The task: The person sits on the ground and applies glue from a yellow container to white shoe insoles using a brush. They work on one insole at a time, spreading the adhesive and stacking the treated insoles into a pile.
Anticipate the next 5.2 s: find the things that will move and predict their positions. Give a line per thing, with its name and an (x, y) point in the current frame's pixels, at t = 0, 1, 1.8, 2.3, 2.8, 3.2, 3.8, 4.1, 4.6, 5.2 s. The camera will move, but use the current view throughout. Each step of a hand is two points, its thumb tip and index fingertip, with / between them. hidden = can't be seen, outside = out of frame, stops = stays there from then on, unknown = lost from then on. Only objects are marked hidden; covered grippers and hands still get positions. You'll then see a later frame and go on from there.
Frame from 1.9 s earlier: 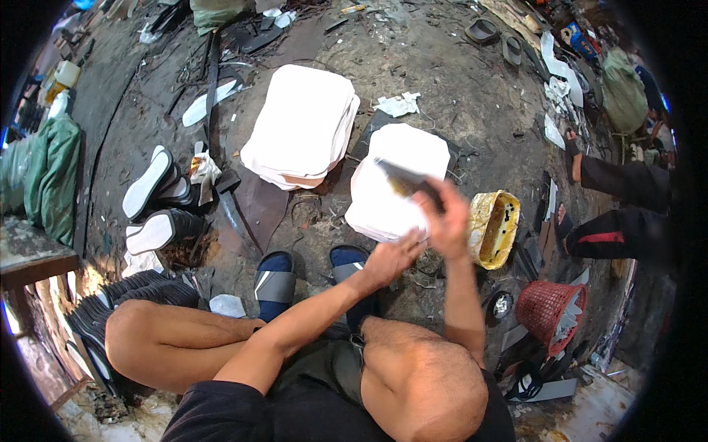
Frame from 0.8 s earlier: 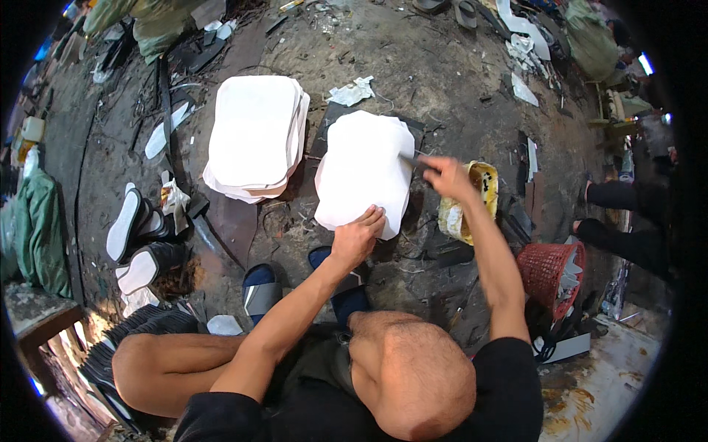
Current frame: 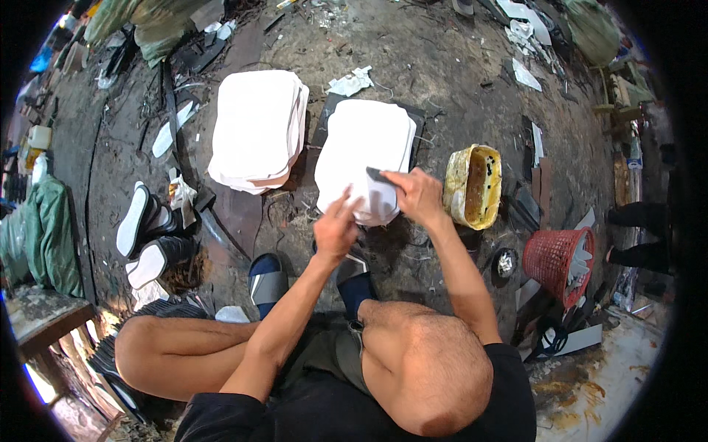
dark rectangular glue scraper: (383, 177) (372, 130) (376, 226) (485, 202) (476, 179) (502, 233) (377, 137) (379, 107) (356, 133) (365, 126)
white insole sheet: (365, 158) (365, 158) (363, 157) (255, 123) stops
left hand: (347, 212)/(357, 191) (364, 221)/(359, 191) (328, 191)/(313, 174) (279, 177)/(261, 158) (354, 216)/(374, 195) (357, 217)/(376, 189) (354, 219)/(360, 203) stops
right hand: (399, 182)/(387, 173) (384, 139)/(371, 127) (391, 233)/(372, 224) (486, 213)/(499, 198) (481, 182)/(494, 169) (515, 239)/(518, 222) (384, 134)/(393, 121) (387, 120)/(380, 110) (372, 138)/(361, 128) (380, 131)/(367, 122)

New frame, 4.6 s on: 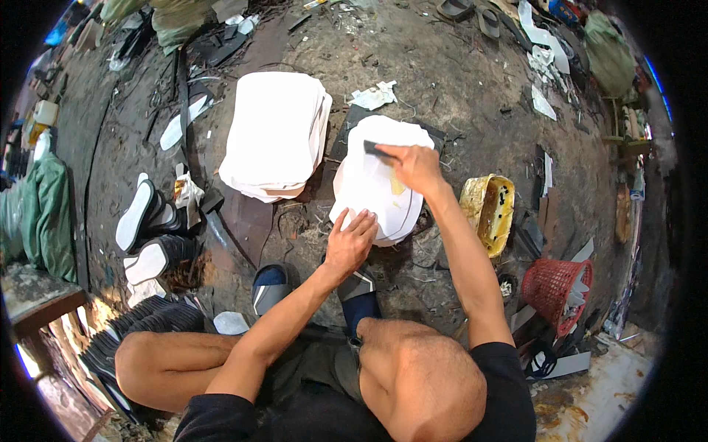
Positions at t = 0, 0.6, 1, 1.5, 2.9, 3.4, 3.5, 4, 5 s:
dark rectangular glue scraper: (379, 150) (389, 143) (389, 161) (378, 224) (513, 197) (424, 156) (418, 157) (339, 228) (382, 177)
white insole sheet: (381, 179) (381, 179) (381, 179) (385, 174) (291, 110) (271, 129) stops
left hand: (368, 238)/(376, 224) (369, 238)/(377, 222) (367, 239)/(376, 218) (335, 218)/(329, 210) (289, 138)/(290, 134) (380, 243)/(390, 222) (377, 248)/(387, 227) (372, 247)/(383, 228) (388, 259)/(405, 243)
right hand: (395, 157)/(385, 145) (403, 150)/(391, 139) (400, 170)/(388, 156) (384, 235)/(366, 224) (511, 203)/(519, 188) (424, 158)/(435, 144) (417, 166)/(429, 150) (344, 210)/(327, 208) (400, 192)/(390, 175)

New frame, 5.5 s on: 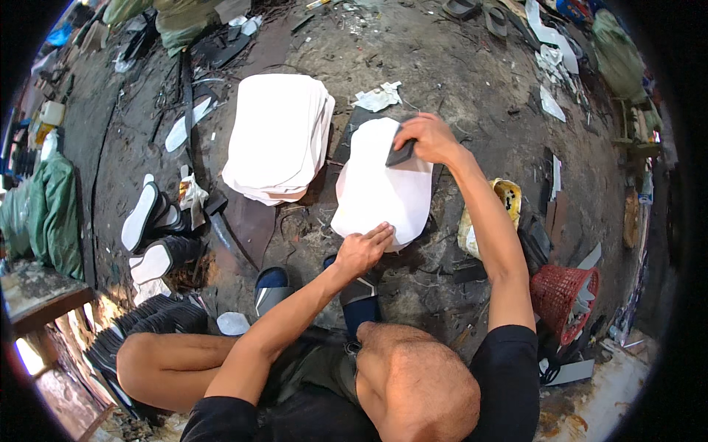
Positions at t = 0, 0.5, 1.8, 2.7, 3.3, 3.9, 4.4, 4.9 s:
dark rectangular glue scraper: (400, 151) (428, 188) (375, 172) (398, 269) (400, 152) (501, 207) (514, 276) (573, 172)
white insole sheet: (383, 183) (383, 183) (383, 183) (344, 129) (275, 130) stops
left hand: (377, 246)/(389, 236) (375, 237)/(383, 230) (346, 233)/(341, 216) (303, 167)/(277, 155) (384, 245)/(391, 225) (363, 213)/(349, 179) (379, 233)/(368, 239) (370, 229)/(370, 236)
right hand: (420, 144)/(400, 143) (435, 205)/(434, 186) (394, 178)/(380, 169) (411, 282)/(396, 265) (399, 168)/(391, 147) (499, 218)/(509, 208) (522, 281)/(528, 266) (577, 182)/(588, 166)

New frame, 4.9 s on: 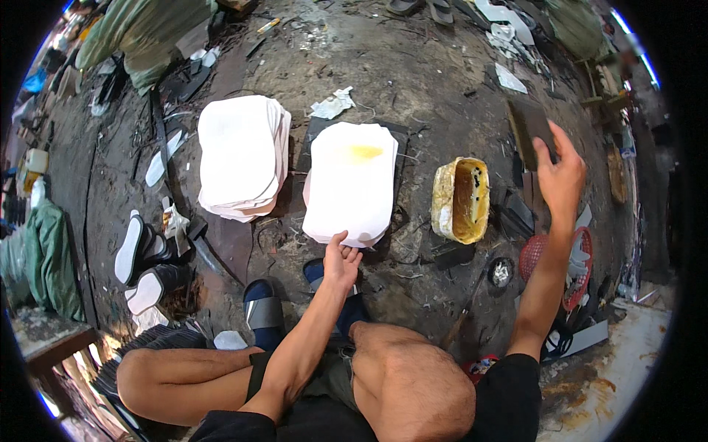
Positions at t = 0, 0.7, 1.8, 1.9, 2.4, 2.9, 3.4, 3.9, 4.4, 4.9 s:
dark rectangular glue scraper: (530, 133) (388, 152) (319, 195) (320, 218) (354, 155) (371, 151) (388, 166) (372, 221) (369, 124) (346, 233)
left hand: (343, 231)/(348, 240) (345, 250)/(354, 226) (360, 256)/(367, 232) (376, 270)/(384, 252) (367, 250)/(375, 224) (362, 254)/(371, 232) (357, 237)/(365, 215) (315, 237)/(311, 219) (317, 237)/(303, 221) (308, 244)/(301, 227)
right hand: (536, 141)/(545, 122) (386, 156)/(397, 142) (333, 197)/(321, 190) (329, 222)/(317, 214) (373, 165)/(353, 155) (388, 152)/(371, 150) (396, 177)/(392, 159) (383, 233)/(375, 219) (374, 142)/(363, 129) (351, 245)/(333, 235)

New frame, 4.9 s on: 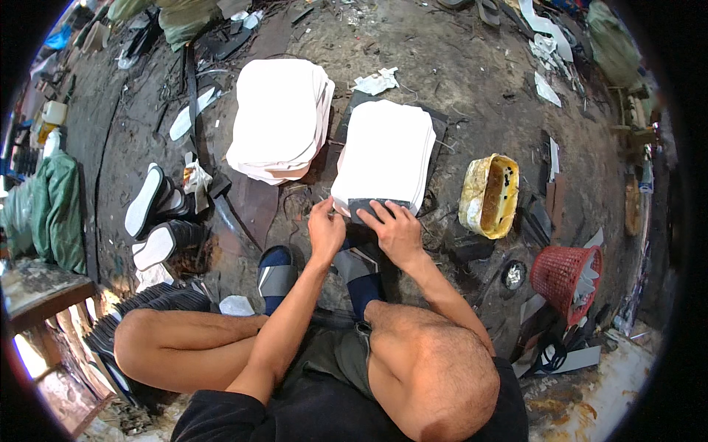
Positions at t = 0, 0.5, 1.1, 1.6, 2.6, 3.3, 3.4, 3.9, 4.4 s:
dark rectangular glue scraper: (376, 209) (473, 185) (499, 177) (420, 138) (338, 206) (351, 203) (344, 216) (383, 137) (386, 135)
white insole sheet: (383, 157) (391, 155) (276, 114) stops
left hand: (334, 215)/(329, 197) (358, 177)/(356, 174) (249, 150)/(228, 139) (371, 228)/(382, 208) (373, 227)/(383, 208) (402, 272)/(414, 254) (404, 269)/(418, 250) (394, 227)/(405, 205) (391, 226)/(401, 207)
right hand: (380, 222)/(363, 209) (469, 200)/(474, 180) (493, 185)/(501, 169) (416, 144)/(427, 130) (357, 184)/(340, 183) (354, 213)/(342, 200) (349, 222)/(337, 208) (402, 138)/(380, 136) (402, 130)/(385, 129)

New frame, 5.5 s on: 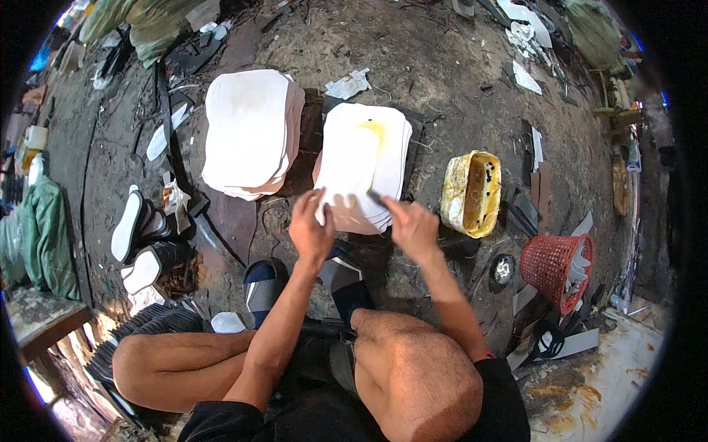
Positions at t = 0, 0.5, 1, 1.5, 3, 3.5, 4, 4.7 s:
dark rectangular glue scraper: (381, 201) (352, 144) (342, 200) (363, 239) (318, 141) (339, 126) (323, 226) (339, 137)
white insole sheet: (362, 164) (362, 164) (362, 164) (358, 167) (247, 129) stops
left hand: (326, 209)/(326, 190) (364, 244)/(365, 217) (308, 220)/(300, 203) (335, 206)/(315, 199) (354, 239)/(365, 218) (354, 221)/(363, 198) (396, 275)/(399, 264) (370, 237)/(380, 216)
right hand: (392, 214)/(384, 200) (375, 146)/(365, 134) (354, 207)/(337, 197) (370, 250)/(351, 238) (333, 145)/(320, 143) (353, 130)/(343, 121) (332, 232)/(320, 219) (361, 126)/(342, 128)

